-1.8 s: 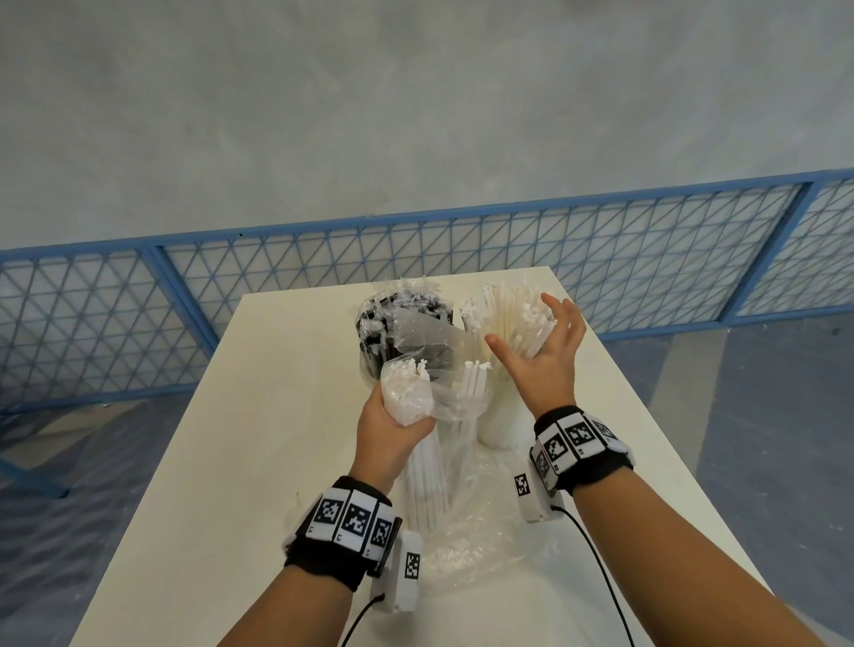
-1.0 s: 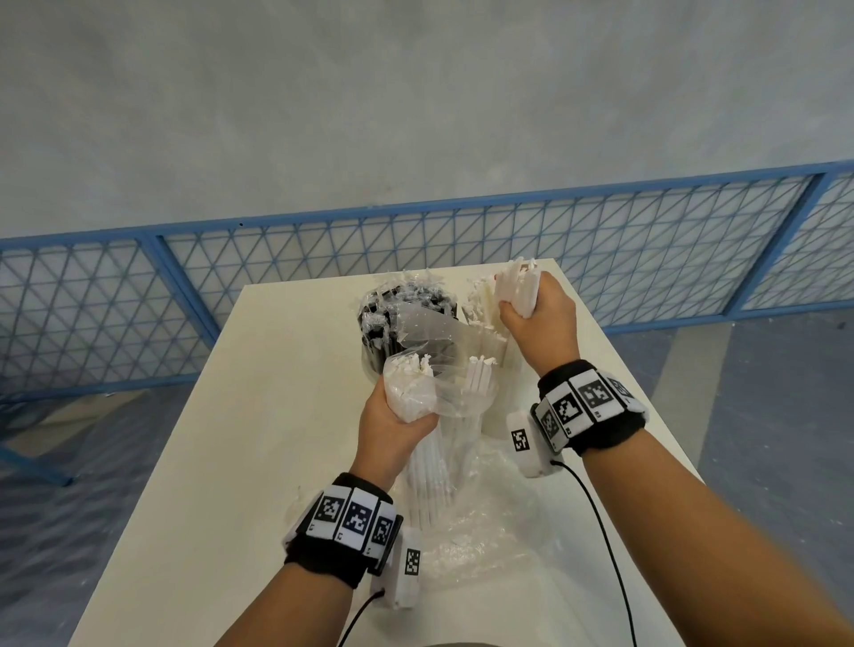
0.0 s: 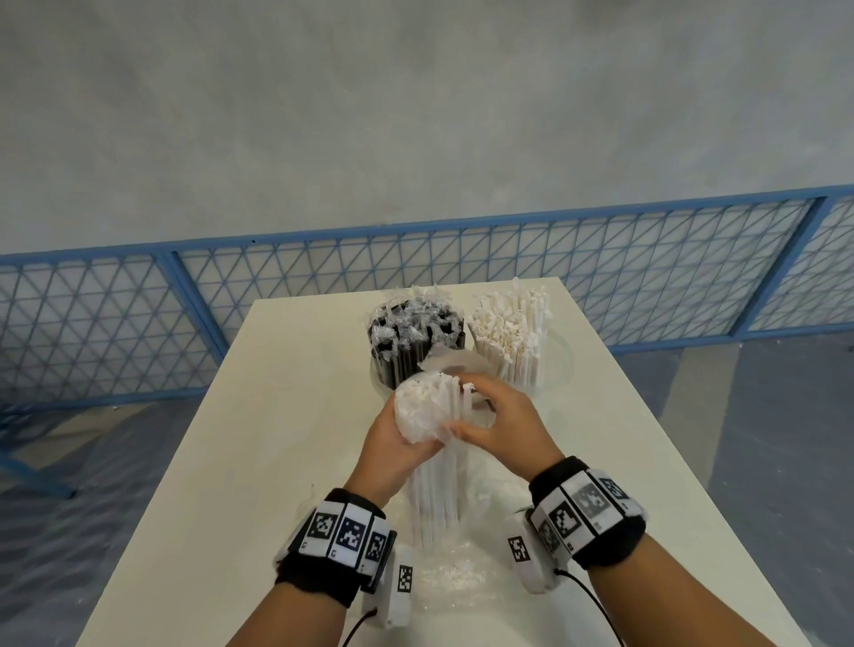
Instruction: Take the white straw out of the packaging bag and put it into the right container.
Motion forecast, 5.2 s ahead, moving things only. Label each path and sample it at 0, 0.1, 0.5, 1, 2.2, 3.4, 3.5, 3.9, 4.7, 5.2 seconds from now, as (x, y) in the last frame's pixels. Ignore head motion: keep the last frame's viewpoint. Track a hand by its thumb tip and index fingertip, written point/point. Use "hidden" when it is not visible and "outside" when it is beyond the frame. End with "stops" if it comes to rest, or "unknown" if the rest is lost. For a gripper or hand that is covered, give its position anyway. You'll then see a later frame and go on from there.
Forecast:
clear plastic packaging bag: (438, 447) (436, 449) (432, 456) (438, 438) (443, 437) (441, 442) (441, 442) (446, 429) (445, 437) (445, 430)
bunch of white straws: hidden hidden (466, 406) (492, 379) (559, 325) (504, 337) (507, 337) (559, 298) (547, 318) (594, 314)
left hand: (455, 435)/(433, 382) (455, 440)/(437, 385) (451, 437)/(438, 395) (455, 437)/(443, 409) (466, 435)/(449, 399) (475, 446)/(453, 384) (472, 447)/(453, 386) (458, 435)/(439, 395) (455, 450)/(444, 412) (455, 438)/(438, 407)
right hand: (441, 424)/(444, 375) (433, 429)/(439, 375) (428, 415)/(436, 389) (478, 349)/(472, 373) (555, 282)/(560, 284) (474, 330)/(499, 310) (474, 333)/(489, 317) (527, 276)/(545, 268) (519, 290)/(539, 284) (564, 291)/(571, 295)

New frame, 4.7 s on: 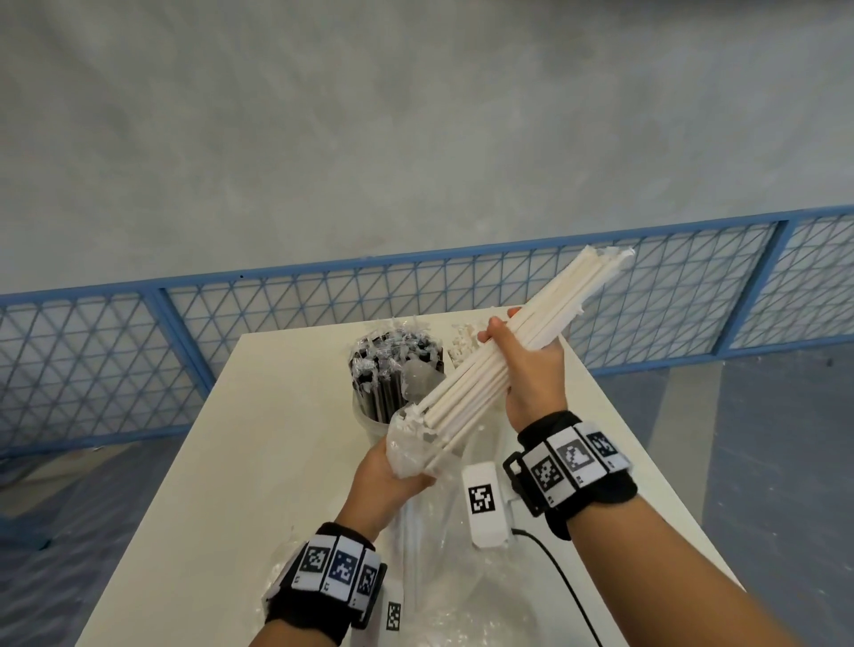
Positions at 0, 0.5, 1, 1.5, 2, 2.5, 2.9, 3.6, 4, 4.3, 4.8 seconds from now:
clear plastic packaging bag: (427, 467) (426, 460) (429, 457) (429, 455) (432, 455) (431, 450) (432, 449) (418, 471) (414, 472) (420, 464) (436, 451)
bunch of white straws: (518, 347) (562, 341) (594, 279) (550, 284) (511, 330) (521, 349) (504, 351) hidden hidden hidden hidden
bunch of white straws: (407, 451) (400, 450) (398, 450) (401, 451) (402, 451) (404, 448) (403, 447) (414, 451) (429, 451) (443, 429) (460, 403)
left hand: (437, 480)/(425, 441) (436, 468)/(420, 437) (428, 469)/(417, 440) (431, 464)/(417, 441) (433, 464)/(418, 440) (433, 461)/(419, 441) (434, 462)/(420, 441) (450, 477)/(423, 423) (451, 509)/(436, 463) (471, 500)/(432, 414) (464, 487)/(438, 410)
right hand: (490, 321)/(508, 315) (534, 320)/(540, 324) (549, 276)/(567, 273) (505, 292)/(515, 290) (479, 349)/(491, 341) (490, 347)/(520, 328) (493, 354)/(492, 328) (408, 453)/(416, 409) (398, 465)/(407, 451) (411, 421)/(418, 413) (447, 360)/(455, 354)

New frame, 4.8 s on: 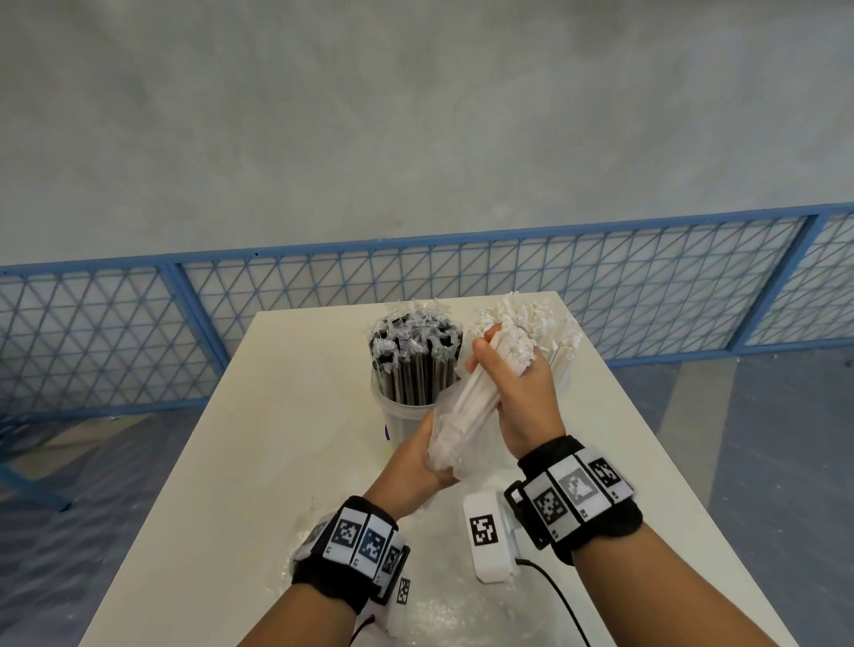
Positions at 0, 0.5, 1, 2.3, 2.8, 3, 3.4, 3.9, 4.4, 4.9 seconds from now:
clear plastic packaging bag: (454, 434) (449, 427) (423, 401) (421, 389) (379, 393) (375, 406) (428, 523) (417, 555) (420, 569) (434, 566)
bunch of white straws: (483, 387) (532, 349) (556, 302) (521, 343) hidden hidden hidden hidden hidden hidden
left hand: (482, 470)/(457, 393) (466, 466)/(455, 417) (453, 454)/(446, 421) (456, 444)/(441, 406) (415, 414)/(390, 387) (417, 425)/(392, 396) (384, 480)/(356, 493) (341, 535)/(337, 507) (355, 488)/(354, 480) (450, 627)/(430, 526)
right hand: (472, 343)/(480, 337) (536, 298)/(539, 306) (529, 286)/(530, 284) (491, 348)/(524, 319) (496, 446)/(507, 417) (497, 454)/(482, 446) (486, 483)/(490, 489) (464, 539)/(481, 469) (443, 618)/(442, 543) (451, 615)/(457, 551)

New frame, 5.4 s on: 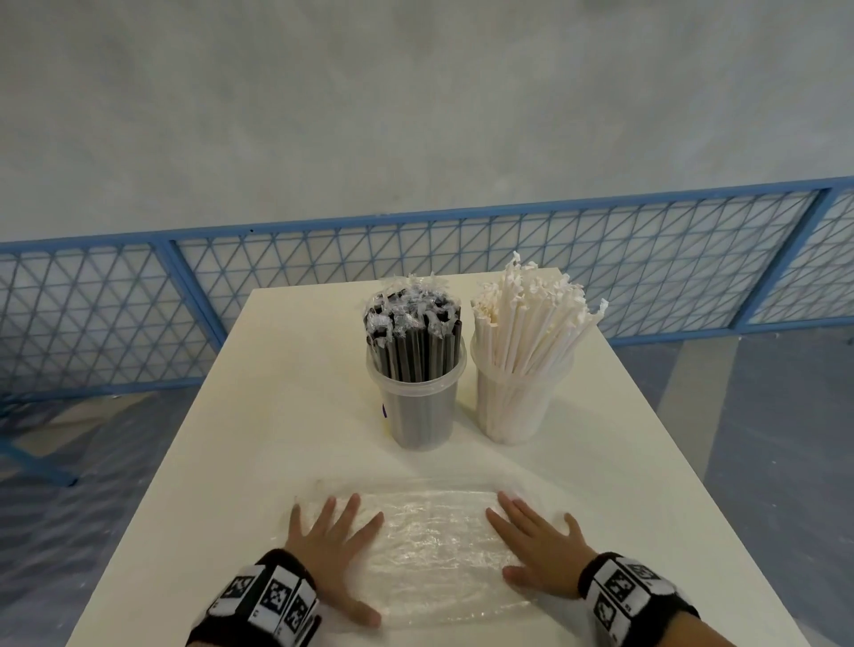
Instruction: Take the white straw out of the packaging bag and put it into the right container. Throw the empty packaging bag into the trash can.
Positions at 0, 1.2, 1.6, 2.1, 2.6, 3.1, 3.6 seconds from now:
clear plastic packaging bag: (430, 550) (480, 521) (480, 521) (480, 521) (480, 521) (440, 542) (434, 568)
bunch of white straws: (530, 323) (542, 287) (534, 301) (526, 319) (521, 327) stops
left hand: (389, 634)/(386, 509) (541, 320)/(502, 286) (546, 330)/(498, 271) (537, 338)/(508, 288) (523, 360)/(490, 287) (407, 542)/(417, 465) (396, 489)/(389, 435)
right hand: (491, 553)/(484, 497) (529, 302)/(539, 272) (525, 305)/(550, 258) (510, 317)/(519, 296) (533, 325)/(552, 300) (459, 530)/(448, 454) (414, 493)/(406, 493)

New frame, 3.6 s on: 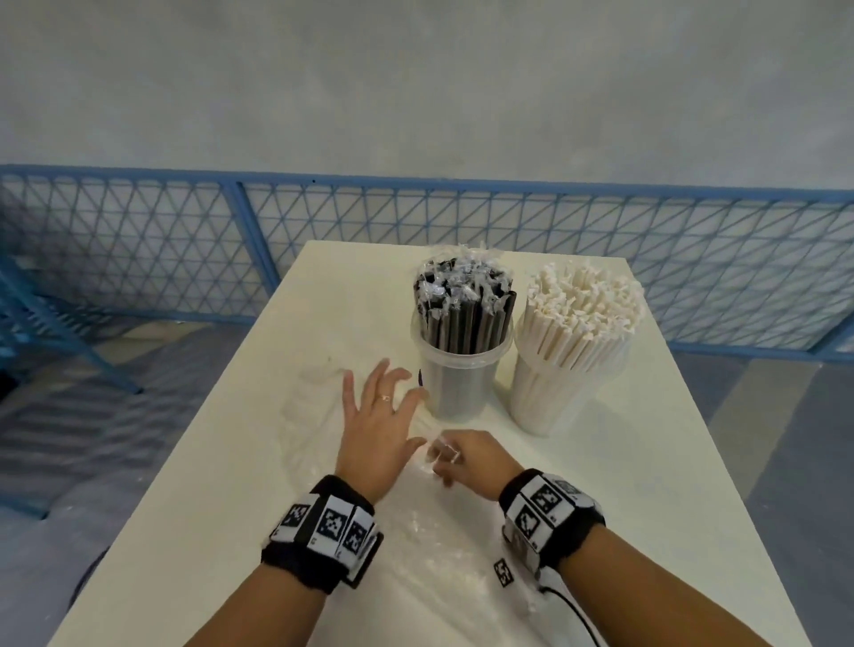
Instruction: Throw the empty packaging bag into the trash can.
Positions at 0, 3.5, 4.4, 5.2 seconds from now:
clear plastic packaging bag: (447, 540) (78, 571) hidden hidden

